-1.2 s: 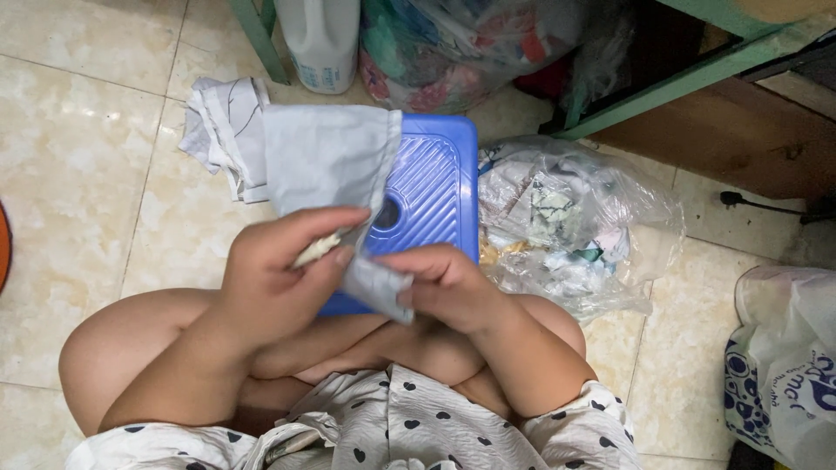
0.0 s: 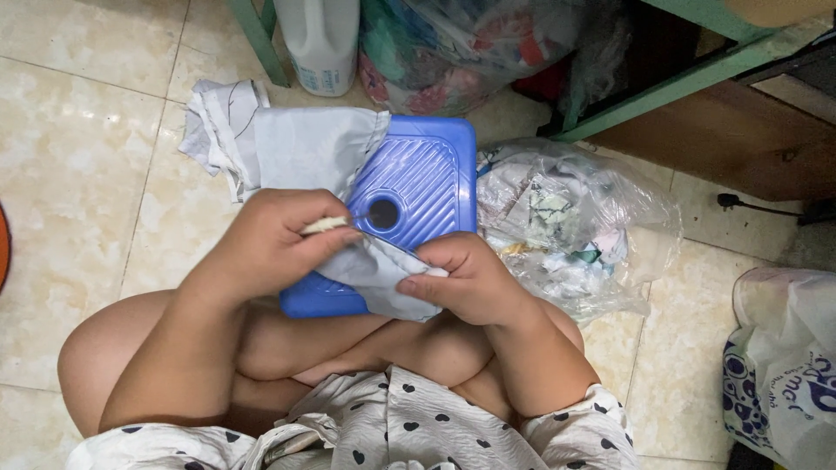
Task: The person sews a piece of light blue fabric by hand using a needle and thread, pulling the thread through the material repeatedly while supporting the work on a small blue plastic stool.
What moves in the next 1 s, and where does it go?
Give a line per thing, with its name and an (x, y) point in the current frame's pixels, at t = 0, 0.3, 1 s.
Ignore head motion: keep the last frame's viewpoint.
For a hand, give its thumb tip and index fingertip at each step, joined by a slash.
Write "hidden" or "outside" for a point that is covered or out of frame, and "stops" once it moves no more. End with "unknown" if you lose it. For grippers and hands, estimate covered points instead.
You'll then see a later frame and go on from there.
light blue fabric piece: (333, 183) (345, 187) (353, 186)
white-handled needle tool (seam ripper): (329, 225) (308, 206) (399, 251)
left hand: (354, 229)/(353, 233) (339, 209)/(337, 186) (372, 270)/(392, 250)
right hand: (401, 285)/(418, 296) (415, 274)/(408, 277) (427, 264)/(421, 281)

